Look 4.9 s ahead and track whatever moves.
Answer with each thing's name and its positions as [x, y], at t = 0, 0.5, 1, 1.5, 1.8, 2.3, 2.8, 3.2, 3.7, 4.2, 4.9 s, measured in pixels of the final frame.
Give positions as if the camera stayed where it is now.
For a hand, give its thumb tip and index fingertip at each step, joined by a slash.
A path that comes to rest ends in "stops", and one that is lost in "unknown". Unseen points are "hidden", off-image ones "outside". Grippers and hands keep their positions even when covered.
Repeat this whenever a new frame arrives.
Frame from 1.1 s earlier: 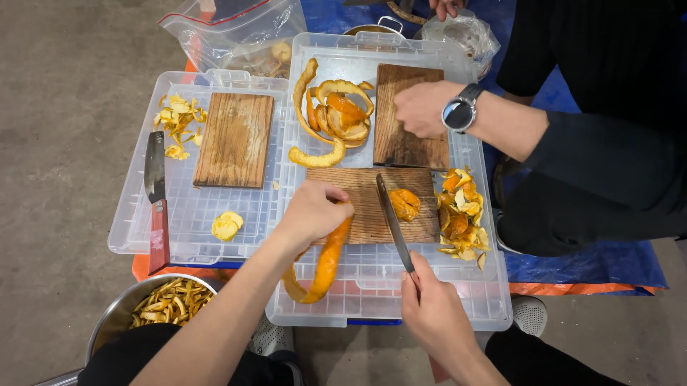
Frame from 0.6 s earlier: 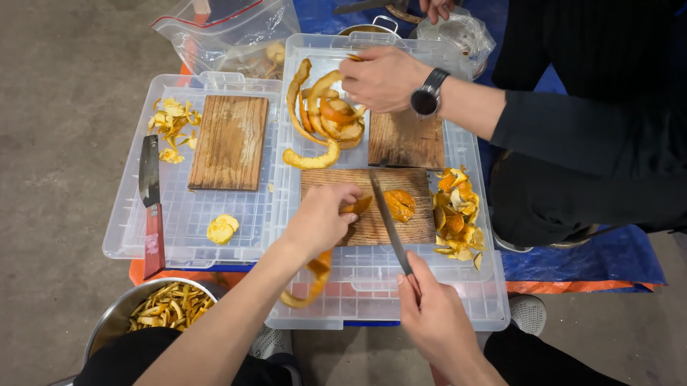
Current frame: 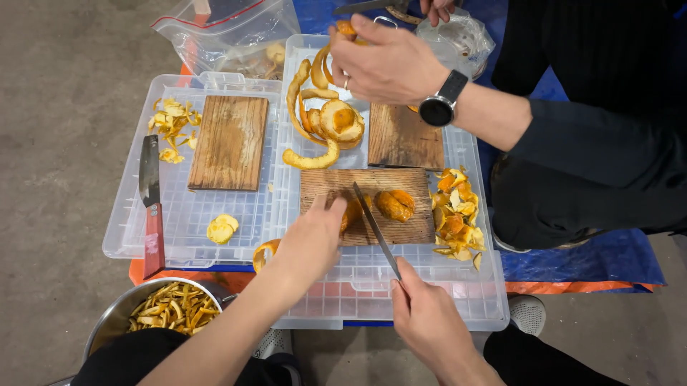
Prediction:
slim knife with red handle: [385, 250] [376, 253] [374, 250] [400, 245] [384, 250] [377, 254] [394, 249] [382, 252] [377, 253] [394, 246] [380, 247]
long orange peel strip: [306, 238] [299, 237] [289, 241] [294, 242] [297, 239] [323, 237] [330, 216] [330, 215] [332, 215] [330, 214] [343, 222]
stack of orange peel pieces: [395, 205] [395, 205] [395, 205] [422, 203] [422, 203] [422, 203] [422, 203] [422, 203] [422, 203] [430, 201] [430, 201]
small cut orange peel piece: hidden hidden [361, 206] [394, 200] [391, 201] [391, 201] [391, 201] [391, 201] [391, 201] [406, 190] [406, 190]
small cut orange peel piece: hidden hidden hidden hidden hidden hidden hidden [365, 204] [365, 204] [388, 194] [385, 195]
left hand: [327, 247]/[338, 216] [318, 240]/[338, 226] [325, 241]/[338, 232] [337, 238]/[346, 225] [343, 230]/[352, 229] [322, 262]/[316, 233] [320, 241]/[348, 206] [319, 241]/[344, 210] [320, 239]/[346, 208] [319, 237]/[347, 203] [358, 234]/[331, 238]
right hand: [395, 285]/[395, 261] [389, 294]/[386, 267] [389, 287]/[385, 264] [407, 283]/[411, 255] [396, 292]/[395, 261] [392, 295]/[387, 272] [404, 287]/[400, 263] [394, 290]/[387, 273] [386, 287]/[386, 262] [399, 282]/[390, 269] [390, 294]/[391, 267]

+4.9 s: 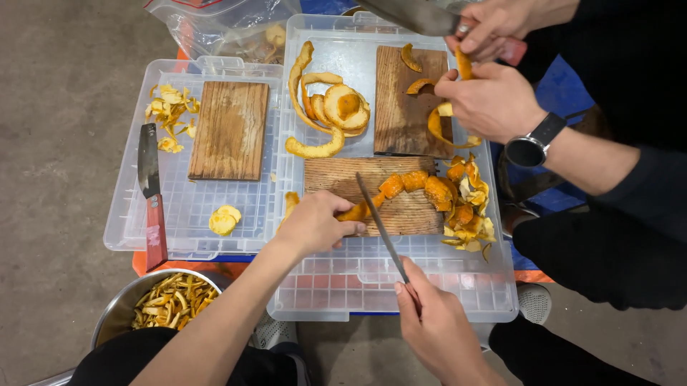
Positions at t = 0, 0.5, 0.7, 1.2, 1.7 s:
small cut orange peel piece: hidden hidden hidden [370, 199] [398, 194]
left hand: [365, 228]/[337, 232] [342, 206]/[330, 213] [345, 205]/[329, 213] [345, 207]/[331, 214] [343, 213]/[336, 216]
right hand: [399, 289]/[399, 261] [394, 288]/[389, 262] [394, 289]/[392, 261] [392, 281]/[383, 259] [406, 277]/[400, 255]

